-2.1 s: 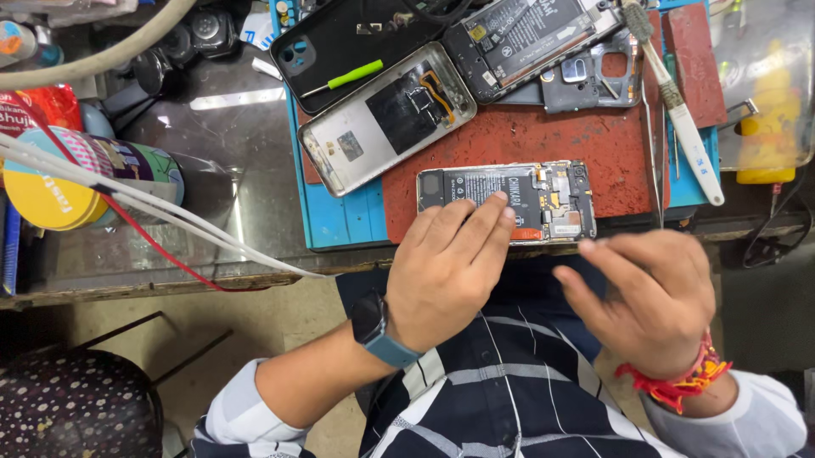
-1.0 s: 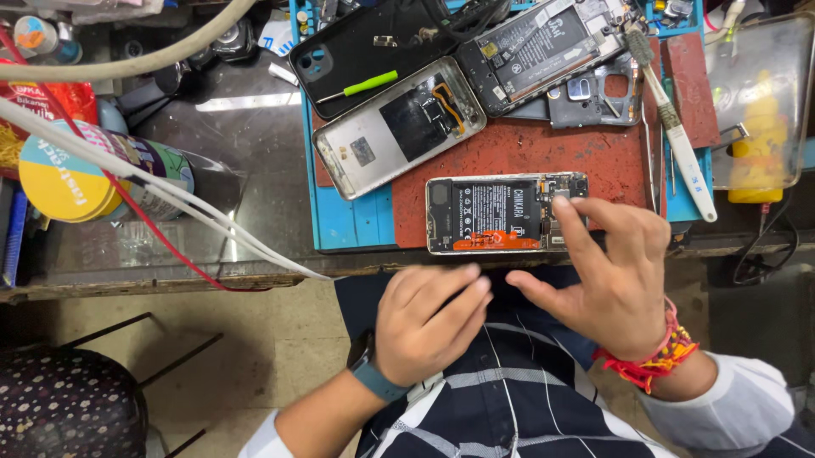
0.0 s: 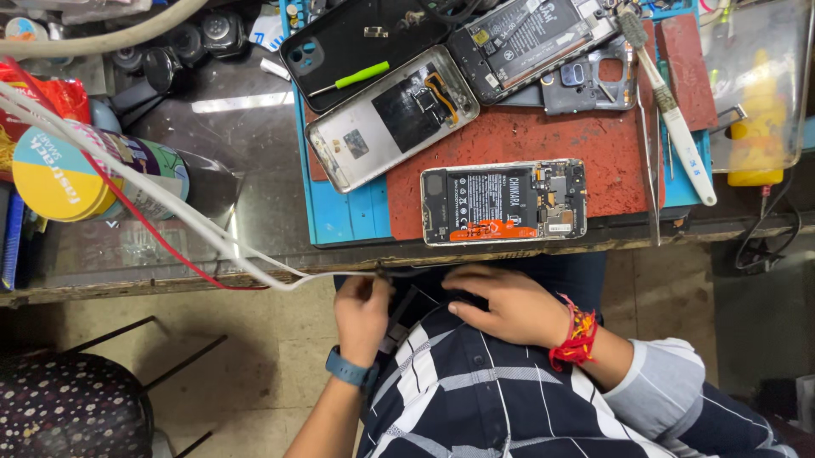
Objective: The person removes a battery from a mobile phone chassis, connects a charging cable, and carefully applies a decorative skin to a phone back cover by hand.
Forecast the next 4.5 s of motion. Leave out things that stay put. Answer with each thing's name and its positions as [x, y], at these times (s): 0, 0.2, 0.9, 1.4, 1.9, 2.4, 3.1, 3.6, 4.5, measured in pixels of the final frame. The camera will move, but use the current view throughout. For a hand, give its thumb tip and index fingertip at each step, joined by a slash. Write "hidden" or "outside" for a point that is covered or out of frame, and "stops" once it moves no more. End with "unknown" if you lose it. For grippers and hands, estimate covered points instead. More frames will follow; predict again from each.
open phone chassis with black battery and orange tab: [503, 202] [503, 202] [503, 202] [503, 202] [503, 202] [503, 202] [577, 220] [562, 214] [543, 219]
white charging cable: [236, 258] [241, 269] [237, 262] [237, 274] [226, 273] [215, 273] [173, 270] [180, 266] [220, 287]
left hand: [380, 277]/[384, 280] [380, 302]/[392, 307] [320, 309]/[323, 328] [489, 322]/[482, 298] [462, 309]/[467, 288] [411, 280]/[417, 263] [418, 293]/[431, 262] [432, 284]/[444, 248] [437, 271]/[453, 240]
right hand: [452, 311]/[443, 284] [455, 311]/[442, 279] [517, 296]/[506, 287] [503, 301]/[485, 291] [497, 297]/[489, 280] [515, 247]/[509, 160] [590, 261]/[592, 163] [578, 254]/[570, 168] [572, 256]/[552, 186]

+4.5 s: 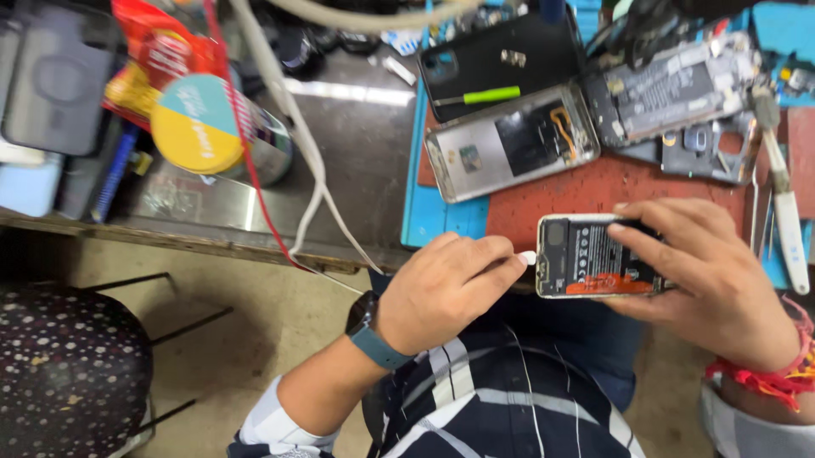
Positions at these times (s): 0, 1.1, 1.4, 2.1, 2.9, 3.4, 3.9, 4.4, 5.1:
open phone chassis with black battery and orange tab: [604, 257] [603, 232] [591, 223] [585, 228] [588, 224] [587, 226] [585, 223] [569, 226] [569, 226]
white charging cable: [294, 254] [263, 277] [254, 275] [286, 256] stops
left hand: [498, 285]/[523, 259] [501, 256]/[517, 229] [496, 254]/[513, 230] [560, 280]/[570, 242] [587, 301]/[622, 215] [579, 292]/[621, 215] [578, 304]/[617, 210] [449, 200]/[436, 135] [438, 179]/[428, 147]
right hand: [617, 298]/[619, 227] [612, 280]/[644, 205] [612, 276]/[645, 212] [681, 266]/[716, 241] [743, 256]/[765, 247] [751, 253]/[774, 238] [755, 275]/[778, 261] [764, 294]/[789, 283] [733, 293]/[754, 282]

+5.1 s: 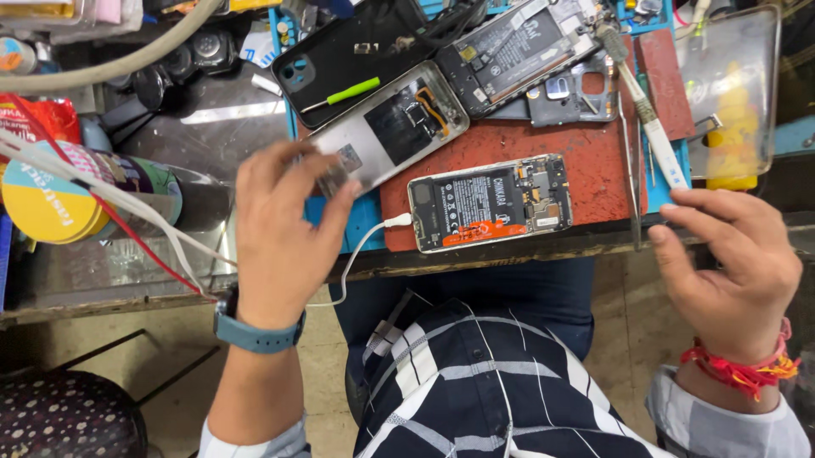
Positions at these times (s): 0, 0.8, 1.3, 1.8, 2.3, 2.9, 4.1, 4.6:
open phone chassis with black battery and orange tab: [490, 204] [490, 204] [490, 204] [490, 204] [490, 204] [531, 163] [498, 205] [498, 205]
white charging cable: [204, 293] [208, 294] [211, 295] [213, 294] [220, 296] [226, 292] [221, 298] [217, 302]
left hand: [352, 191]/[333, 163] [404, 246]/[399, 217] [407, 230]/[408, 211] [408, 231]/[410, 214] [474, 262]/[480, 200] [509, 187]/[507, 165] [395, 237]/[404, 218] [411, 238]/[415, 220]
right hand: [661, 230]/[674, 215] [659, 231]/[674, 220] [653, 231]/[667, 221] [654, 228]/[666, 220] [649, 237]/[665, 227] [661, 239]/[677, 229] stops

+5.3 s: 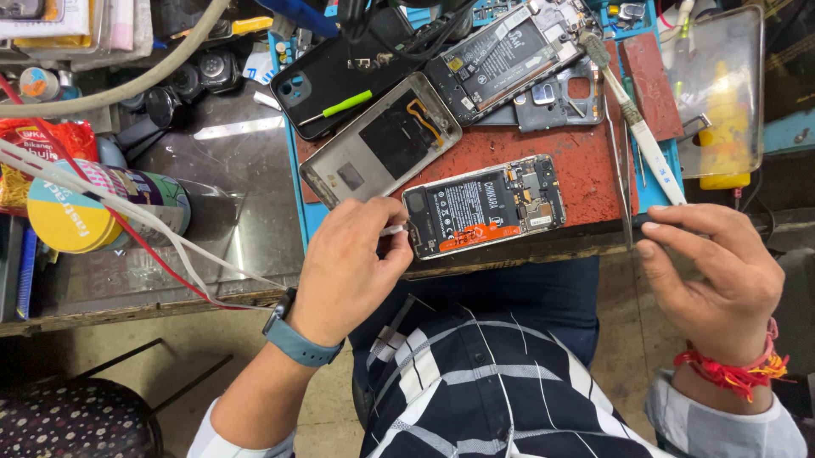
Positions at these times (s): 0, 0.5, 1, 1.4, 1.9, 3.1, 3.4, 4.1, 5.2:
phone back cover with yellow cartoon skin and silver inside: [379, 144] [383, 154] [379, 156] [378, 160] [443, 164] [470, 193] [466, 192] [475, 187] [505, 188]
left hand: [403, 235]/[399, 218] [365, 219]/[347, 193] [326, 195]/[278, 153] [316, 196]/[311, 173] [360, 204]/[353, 181] [391, 218]/[398, 188] [391, 218]/[396, 189] [395, 233]/[398, 205] [404, 229]/[409, 206]
right hand: [645, 240]/[657, 228] [647, 239]/[660, 229] [645, 238]/[658, 229] [640, 242]/[656, 229] [589, 225]/[606, 209] [552, 188]/[555, 158] [547, 191]/[552, 146] [538, 179]/[543, 149] [570, 198]/[579, 172]

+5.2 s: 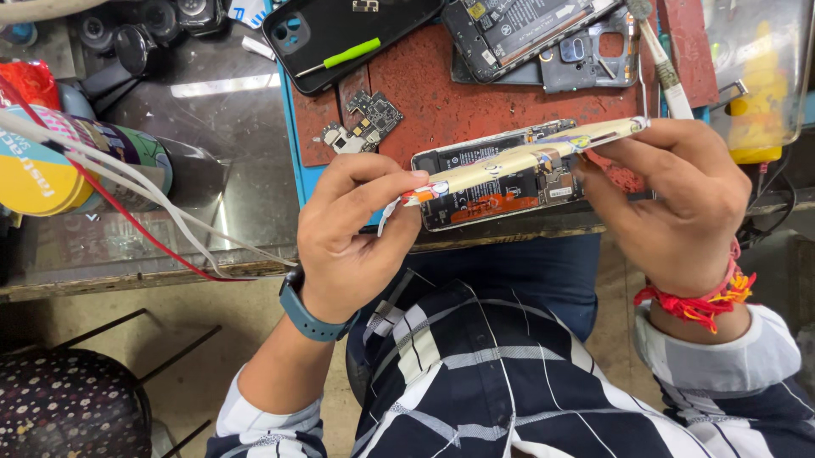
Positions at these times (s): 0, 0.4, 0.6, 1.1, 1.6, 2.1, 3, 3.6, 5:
phone back cover with yellow cartoon skin and silver inside: [525, 158] [531, 155] [541, 152] [544, 155] [542, 159] [537, 148] [535, 149] [524, 157] [523, 164]
left hand: [411, 201]/[418, 175] [415, 200]/[425, 171] [418, 199]/[435, 169] [427, 198]/[447, 171] [425, 199]/[444, 172] [421, 190]/[436, 165] [421, 190]/[435, 165] [412, 197]/[431, 170] [416, 196]/[428, 169]
right hand: [590, 172]/[606, 142] [589, 165]/[600, 151] [587, 170]/[594, 155] [592, 167]/[589, 152] [592, 177]/[591, 160] [589, 159]/[589, 147] [583, 169]/[575, 154] [580, 186]/[565, 162] [582, 186]/[578, 155]

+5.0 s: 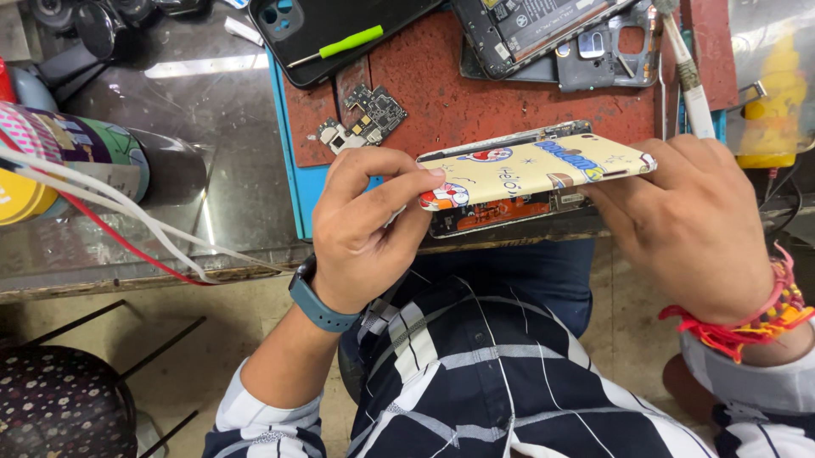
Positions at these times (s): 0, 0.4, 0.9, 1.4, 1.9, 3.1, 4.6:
phone back cover with yellow cartoon skin and silver inside: [532, 169] [532, 164] [531, 163] [533, 166] [533, 169] [514, 173] [499, 178]
left hand: [418, 200]/[433, 174] [415, 199]/[433, 173] [414, 198]/[429, 172] [416, 197]/[429, 175] [416, 197]/[429, 175] [418, 199]/[433, 184] [432, 255]/[440, 186]
right hand: [591, 192]/[588, 159] [594, 177]/[592, 154] [594, 179]/[593, 156] [597, 179]/[598, 165] [599, 179]/[597, 164] [618, 186]/[630, 155] [593, 214]/[598, 175]

